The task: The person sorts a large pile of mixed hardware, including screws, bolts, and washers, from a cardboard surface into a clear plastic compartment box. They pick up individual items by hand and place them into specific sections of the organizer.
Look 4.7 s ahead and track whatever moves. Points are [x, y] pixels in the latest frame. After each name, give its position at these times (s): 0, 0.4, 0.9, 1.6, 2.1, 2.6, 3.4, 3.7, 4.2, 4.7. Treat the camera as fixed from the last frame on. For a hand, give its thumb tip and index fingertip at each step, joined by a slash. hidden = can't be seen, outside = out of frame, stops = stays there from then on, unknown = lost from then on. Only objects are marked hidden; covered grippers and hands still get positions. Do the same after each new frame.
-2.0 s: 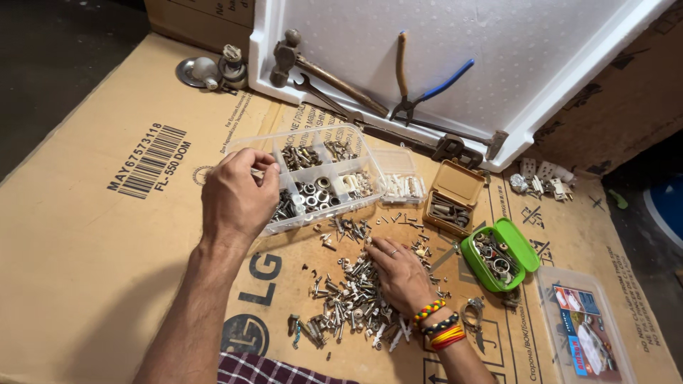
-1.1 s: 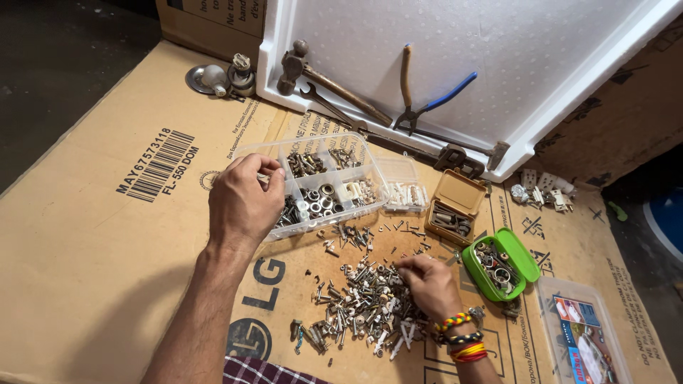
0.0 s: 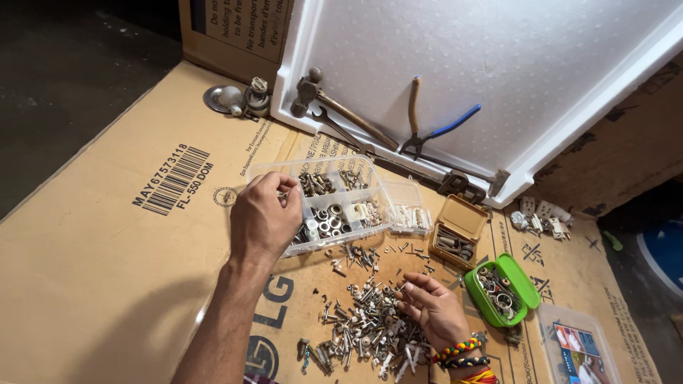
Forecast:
small white plastic piece: [403, 286] [394, 239] [392, 207] hidden hidden hidden hidden hidden hidden hidden
small metal fitting: hidden hidden hidden hidden hidden [420, 285] [510, 288] hidden hidden hidden
left hand: [295, 190]/[292, 191] [295, 187]/[292, 188] [292, 185]/[289, 186] [292, 184]/[290, 185] [293, 190]/[290, 190] [289, 194]/[285, 192] [287, 195]/[282, 193] [307, 199]/[288, 191] [318, 191]/[285, 167] [312, 181]/[278, 163]
right hand: [413, 286]/[407, 279] [401, 245]/[395, 237] [398, 208]/[395, 203] [426, 245]/[426, 243] [440, 297]/[440, 291] [424, 288]/[422, 284] [513, 287]/[517, 283] [467, 277]/[470, 268] [434, 282]/[427, 275] [425, 279]/[424, 272]

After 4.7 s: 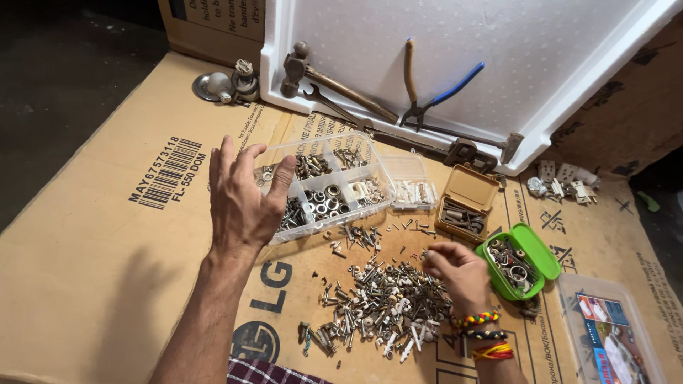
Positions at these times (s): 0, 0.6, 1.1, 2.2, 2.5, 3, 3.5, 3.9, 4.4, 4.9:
small metal washer: [426, 255] [340, 248] [325, 213] hidden hidden hidden hidden hidden hidden hidden
small metal screw: hidden hidden hidden hidden hidden [359, 281] [376, 250] [353, 150] hidden hidden
left hand: [292, 163]/[262, 148] [264, 150]/[240, 148] [260, 147]/[245, 150] [291, 168]/[271, 169] [293, 169]/[273, 171] [285, 163]/[266, 163] [269, 150]/[258, 155] [261, 144]/[254, 152] [269, 145]/[261, 152] [315, 143]/[308, 139]
right hand: [431, 255]/[429, 248] [346, 248]/[341, 245] [327, 220]/[327, 208] [341, 306]/[344, 302] [337, 299]/[343, 299] [363, 287]/[364, 286] [382, 260]/[377, 249] [352, 155]/[356, 146] [404, 291]/[412, 262] [396, 296]/[403, 260]

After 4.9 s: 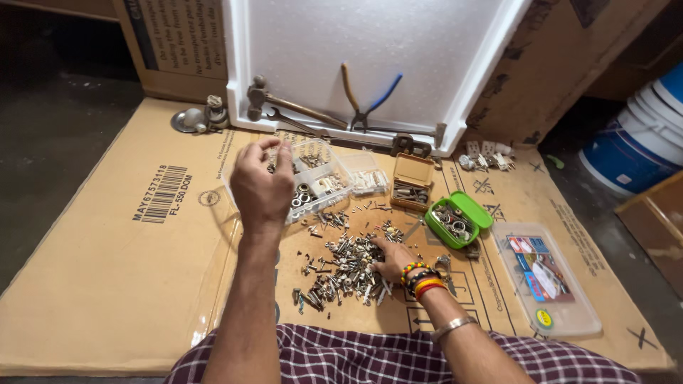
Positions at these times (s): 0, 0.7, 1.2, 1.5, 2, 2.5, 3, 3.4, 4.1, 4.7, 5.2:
left hand: [283, 141]/[277, 140] [233, 160]/[232, 160] [246, 162]/[242, 164] [246, 164]/[240, 169] [294, 159]/[285, 165] [330, 195]/[317, 196] [317, 202]/[304, 196] [305, 194]/[294, 189] [299, 184]/[288, 183] [283, 180]/[273, 181] [282, 174]/[274, 178]
right hand: [371, 267]/[373, 238] [387, 264]/[383, 246] [370, 283]/[362, 279] [379, 283]/[372, 285] [380, 281]/[374, 277] [394, 261]/[389, 261] [461, 230]/[461, 227] [475, 220]/[477, 217] [422, 262]/[419, 259] [419, 247]/[418, 244] [376, 223]/[375, 220]

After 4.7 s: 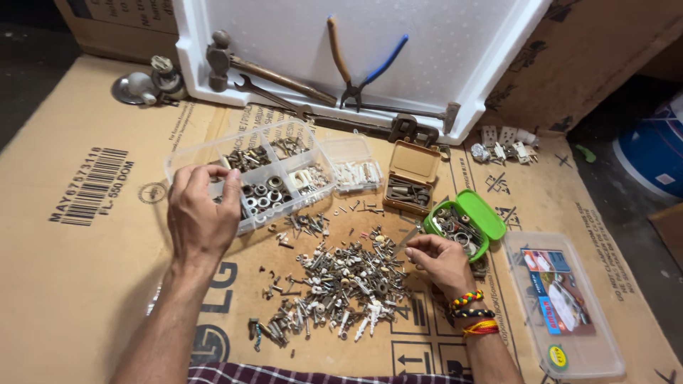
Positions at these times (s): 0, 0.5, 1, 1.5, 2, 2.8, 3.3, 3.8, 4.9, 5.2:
thick round metal nut: [382, 288] hidden hidden hidden [387, 285] [344, 221] [278, 173] hidden hidden hidden
left hand: [235, 176]/[225, 176] [233, 169]/[225, 173] [226, 165]/[221, 171] [239, 171]/[231, 176] [233, 168]/[225, 174] [212, 157]/[209, 165] [203, 150]/[202, 158] [207, 150]/[207, 159] [230, 170]/[221, 174] [225, 170]/[217, 173]
right hand: [410, 253]/[409, 247] [359, 224]/[359, 219] [356, 212]/[357, 206] [387, 280]/[388, 267] [380, 295]/[384, 285] [350, 227]/[350, 216] [282, 182]/[282, 168] [292, 174]/[297, 166] [372, 317]/[372, 306] [371, 318]/[369, 316]

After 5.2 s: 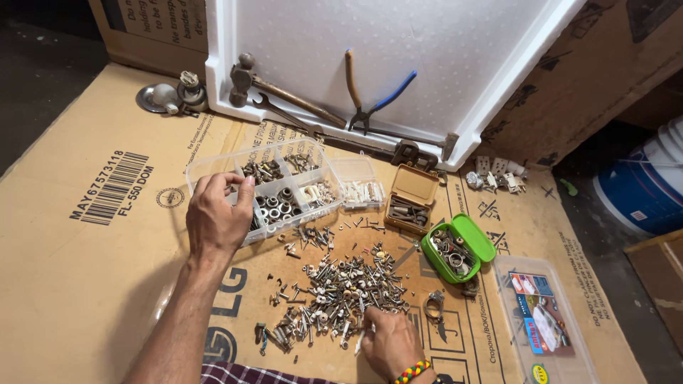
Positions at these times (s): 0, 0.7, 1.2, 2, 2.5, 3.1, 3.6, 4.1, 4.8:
white plastic wall plug: [372, 326] [399, 238] hidden hidden hidden hidden hidden hidden hidden
left hand: [249, 181]/[240, 183] [253, 178]/[244, 182] [252, 177]/[244, 181] [256, 179]/[247, 183] [261, 184]/[251, 184] [264, 186]/[254, 188] [262, 185]/[252, 189] [256, 180]/[247, 182] [253, 177]/[244, 182]
right hand: [370, 330]/[368, 328] [397, 246]/[399, 235] [390, 192]/[393, 180] [389, 267]/[387, 237] [372, 280]/[359, 271] [401, 267]/[391, 257] [400, 264]/[393, 254] [389, 271]/[387, 262] [370, 297]/[368, 287]

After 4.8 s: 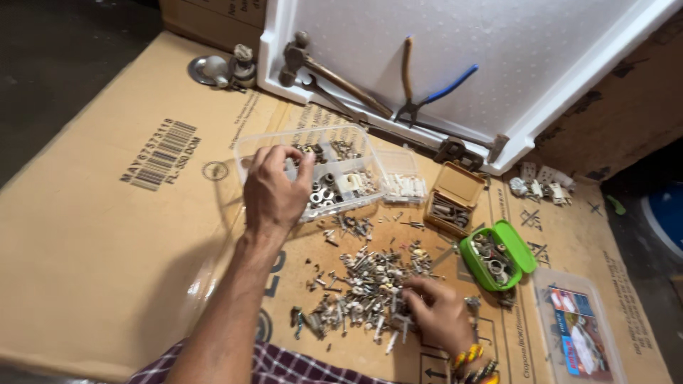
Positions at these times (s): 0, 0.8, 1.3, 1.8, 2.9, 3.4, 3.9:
left hand: [308, 156]/[297, 160] [320, 162]/[308, 165] [316, 161]/[304, 165] [314, 156]/[302, 161] [275, 124]/[270, 131] [300, 146]/[290, 149] [309, 153]/[296, 155]
right hand: [405, 293]/[404, 282] [387, 279]/[374, 272] [372, 278]/[361, 267] [390, 271]/[383, 260] [331, 181]/[334, 169] [404, 281]/[405, 274] [370, 296]/[368, 281]

